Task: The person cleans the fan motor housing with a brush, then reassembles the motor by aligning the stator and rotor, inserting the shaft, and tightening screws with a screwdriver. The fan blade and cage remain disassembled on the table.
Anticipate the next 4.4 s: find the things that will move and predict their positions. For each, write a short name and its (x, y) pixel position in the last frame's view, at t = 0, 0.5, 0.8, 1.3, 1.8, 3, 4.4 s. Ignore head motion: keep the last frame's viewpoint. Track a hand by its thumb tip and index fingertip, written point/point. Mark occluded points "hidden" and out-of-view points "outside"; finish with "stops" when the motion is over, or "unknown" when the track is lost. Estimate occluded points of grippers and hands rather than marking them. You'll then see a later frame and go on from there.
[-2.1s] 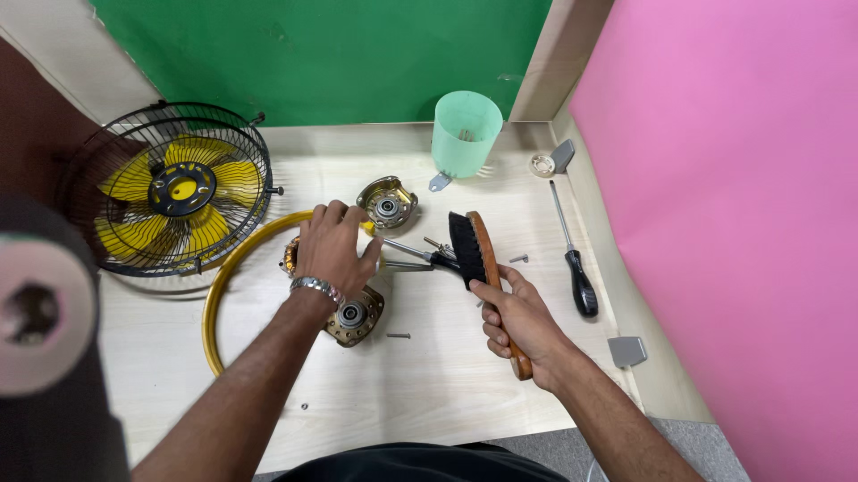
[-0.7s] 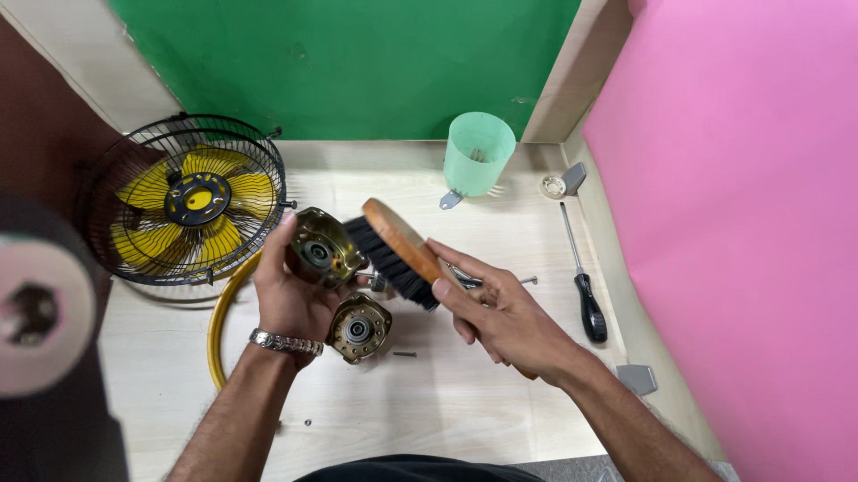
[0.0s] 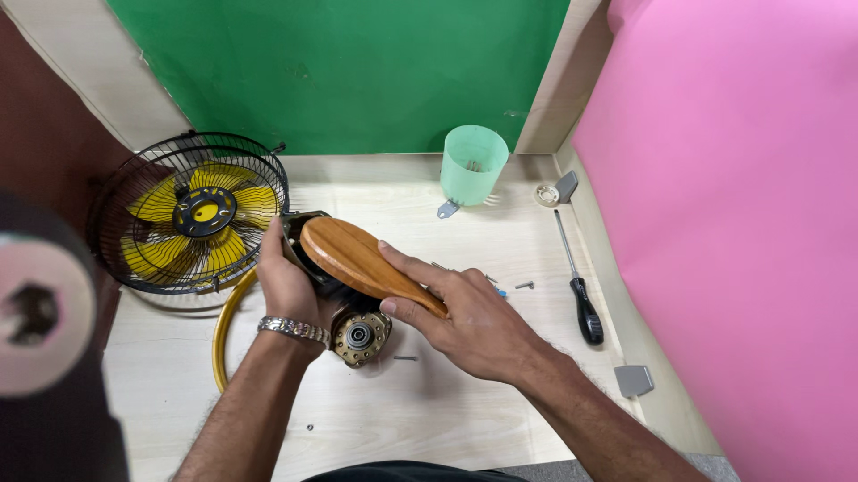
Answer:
wooden brush with black bristles: (357, 262) (344, 251) (336, 258) (338, 243) (339, 246) (332, 282) (363, 216)
perforated metal motor housing cover: (306, 244) (312, 258) (305, 262) (315, 264) (308, 264) (281, 243) (317, 239)
left hand: (270, 220)/(329, 219) (283, 235)/(338, 231) (274, 234)/(334, 228) (275, 229)/(335, 233) (279, 238)/(343, 237) (231, 217)/(287, 218) (272, 218)/(324, 208)
right hand: (386, 307)/(383, 249) (369, 289)/(375, 231) (349, 288)/(357, 230) (380, 274)/(373, 249) (368, 289)/(378, 231) (372, 307)/(359, 272) (389, 265)/(407, 222)

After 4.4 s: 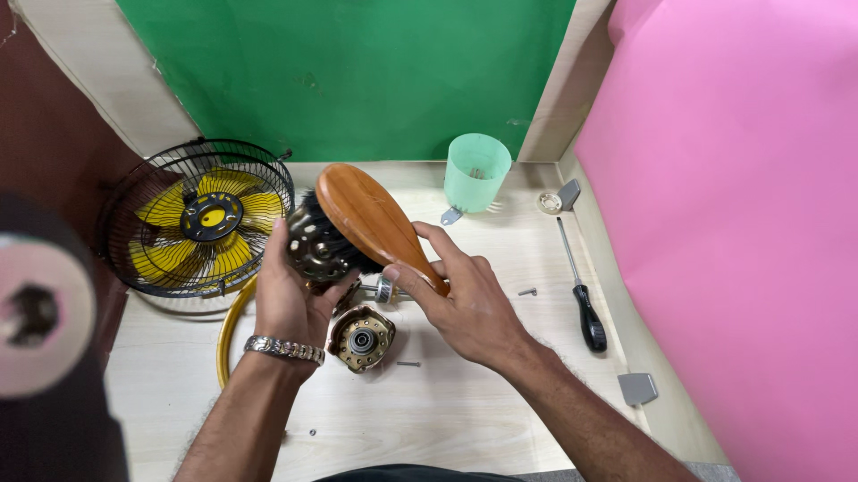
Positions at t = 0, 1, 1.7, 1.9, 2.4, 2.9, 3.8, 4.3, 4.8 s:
wooden brush with black bristles: (365, 222) (345, 258) (325, 223) (319, 257) (361, 220) (319, 271) (355, 250) (361, 267) (371, 235)
perforated metal motor housing cover: (319, 245) (297, 256) (326, 270) (281, 258) (348, 273) (281, 263) (306, 257) (290, 243) (324, 240)
left hand: (276, 224)/(326, 215) (262, 226)/(323, 233) (290, 232)/(354, 244) (253, 227)/(316, 221) (321, 236)/(370, 264) (253, 233)/(302, 233) (259, 244)/(299, 238) (236, 234)/(274, 220) (281, 219)/(317, 219)
right hand: (390, 270)/(407, 229) (382, 301)/(394, 258) (367, 273)/(383, 238) (358, 300)/(370, 256) (380, 252)/(390, 242) (359, 309)/(375, 293) (386, 264)/(388, 313) (382, 278)/(392, 323) (396, 248)/(401, 293)

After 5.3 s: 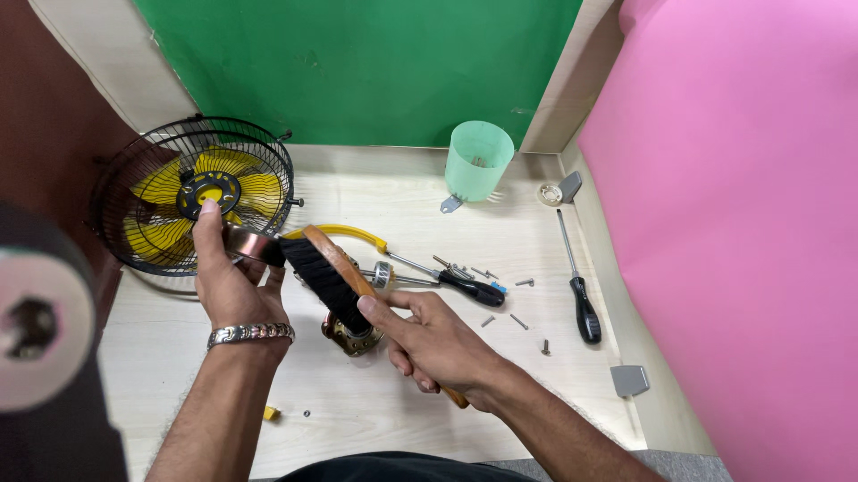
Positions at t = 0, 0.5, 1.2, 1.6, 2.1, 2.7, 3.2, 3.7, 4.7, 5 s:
wooden brush with black bristles: (332, 278) (330, 254) (335, 221) (326, 241) (314, 221) (297, 236) (317, 210) (289, 230) (317, 254) (422, 241)
perforated metal motor housing cover: (249, 245) (275, 257) (305, 258) (282, 256) (296, 267) (258, 253) (295, 255) (259, 262) (273, 271) (278, 260)
left hand: (206, 208)/(231, 219) (239, 206)/(286, 226) (264, 213)/(290, 227) (243, 215)/(267, 232) (247, 214)/(286, 225) (208, 220)/(234, 220) (245, 226)/(282, 223) (204, 240)/(239, 235) (225, 237)/(255, 234) (227, 237)/(288, 234)
right hand: (365, 305)/(374, 308) (357, 315)/(376, 258) (359, 277)/(383, 229) (351, 302)/(376, 249) (345, 274)/(361, 237) (334, 280)/(340, 271) (341, 249)/(360, 234) (327, 274)/(330, 266) (350, 306)/(377, 277) (432, 275)/(437, 285)

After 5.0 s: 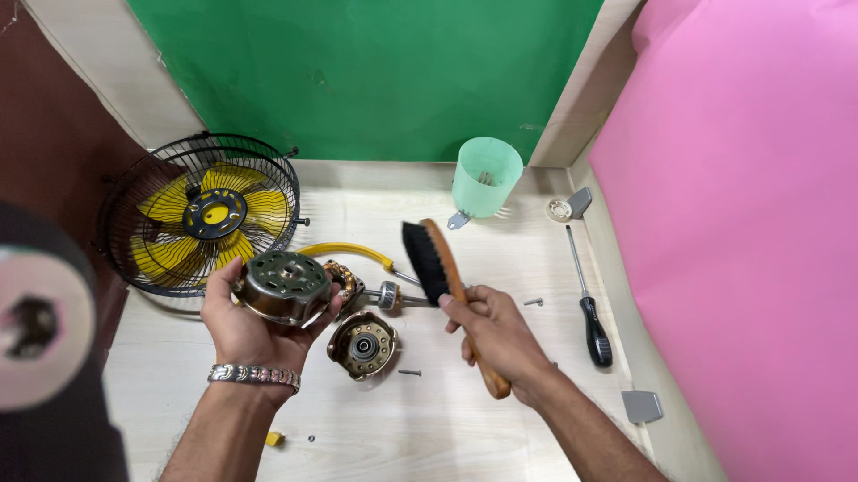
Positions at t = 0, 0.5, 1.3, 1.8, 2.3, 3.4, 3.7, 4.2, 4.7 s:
wooden brush with black bristles: (434, 265) (524, 256) stops
perforated metal motor housing cover: (286, 285) (286, 275) (276, 291) (313, 291) (343, 325) (374, 346) (373, 347) (377, 347) (380, 344)
brass-colored motor housing cover: (363, 345) (363, 345) (363, 345) (364, 343) (443, 270) (447, 239) stops
silver rotor with shaft: (389, 296) (389, 296) (389, 296) (389, 296) (389, 296) (388, 292) (386, 298) (395, 301) (419, 310)
left hand: (234, 264)/(295, 257) (232, 256)/(298, 250) (226, 268)/(290, 262) (345, 308)/(311, 269) (372, 357)/(346, 294) (395, 392)/(370, 325) (395, 346)/(365, 320) (365, 357)/(358, 330) (362, 351)/(353, 331)
right hand: (444, 300)/(449, 308) (515, 284)/(533, 275) (528, 281)/(542, 264) (385, 346)/(396, 331) (465, 282)/(471, 277) (411, 314)/(413, 290) (405, 317)/(414, 310) (416, 310)/(421, 305) (425, 298)/(430, 305)

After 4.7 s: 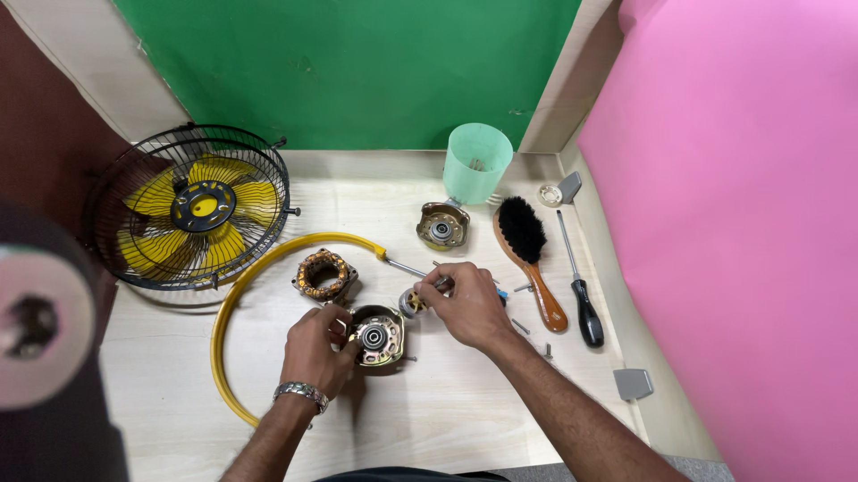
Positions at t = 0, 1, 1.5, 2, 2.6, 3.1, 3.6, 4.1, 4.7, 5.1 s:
silver rotor with shaft: (413, 301) (396, 310) (374, 324) (372, 328) (374, 326) (374, 331) (374, 332) (377, 331) (378, 335) (372, 322)
left hand: (358, 343)/(348, 323) (397, 365)/(350, 310) (395, 366)/(351, 305) (395, 365)/(353, 305) (394, 364)/(354, 296) (401, 365)/(357, 304) (402, 366)/(357, 305) (401, 368)/(360, 303) (398, 374)/(357, 308) (389, 351)/(350, 302)
right hand: (419, 289)/(424, 295) (400, 284)/(406, 295) (375, 302)/(383, 307) (367, 318)/(379, 317) (380, 325)/(384, 316) (369, 317)/(373, 305) (365, 315)/(384, 312) (376, 312)/(372, 310) (366, 325)/(374, 316) (378, 281)/(376, 277)

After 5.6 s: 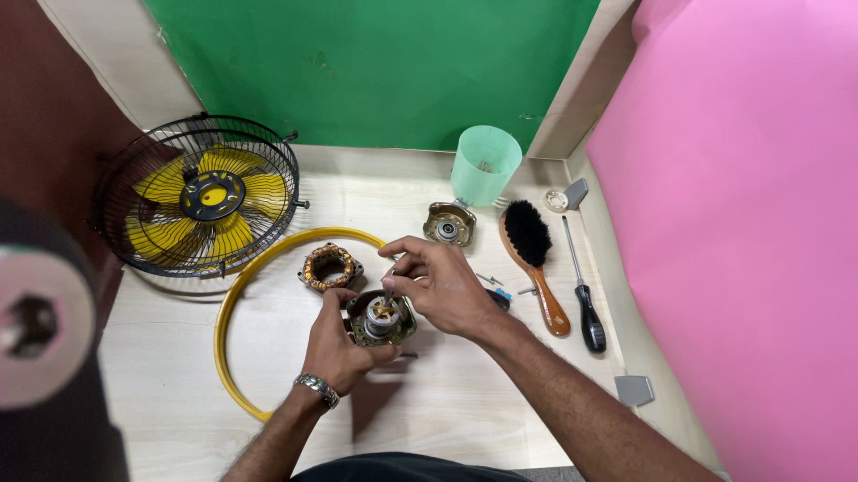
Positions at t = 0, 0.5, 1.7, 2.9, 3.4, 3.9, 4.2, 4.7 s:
perforated metal motor housing cover: (379, 320) (376, 323) (400, 309) (403, 319) (403, 319) (396, 318) (393, 321) (390, 322)
silver rotor with shaft: (382, 315) (376, 319) (405, 306) (405, 315) (402, 314) stops
copper-wound stator: (330, 270) (330, 270) (330, 270) (354, 265) (402, 255) (415, 269) (405, 288) (401, 304)
left hand: (398, 351)/(355, 301) (403, 358)/(355, 298) (336, 314)/(308, 308) (374, 291)/(333, 256) (420, 294)/(378, 239) (404, 357)/(376, 279) (404, 352)/(380, 303) (404, 351)/(372, 300)
right hand: (385, 283)/(382, 261) (372, 301)/(373, 280) (401, 342)/(416, 291) (415, 269)/(412, 273) (426, 257)/(418, 257) (440, 267)/(422, 280) (427, 286)/(429, 278) (422, 299)/(429, 287)

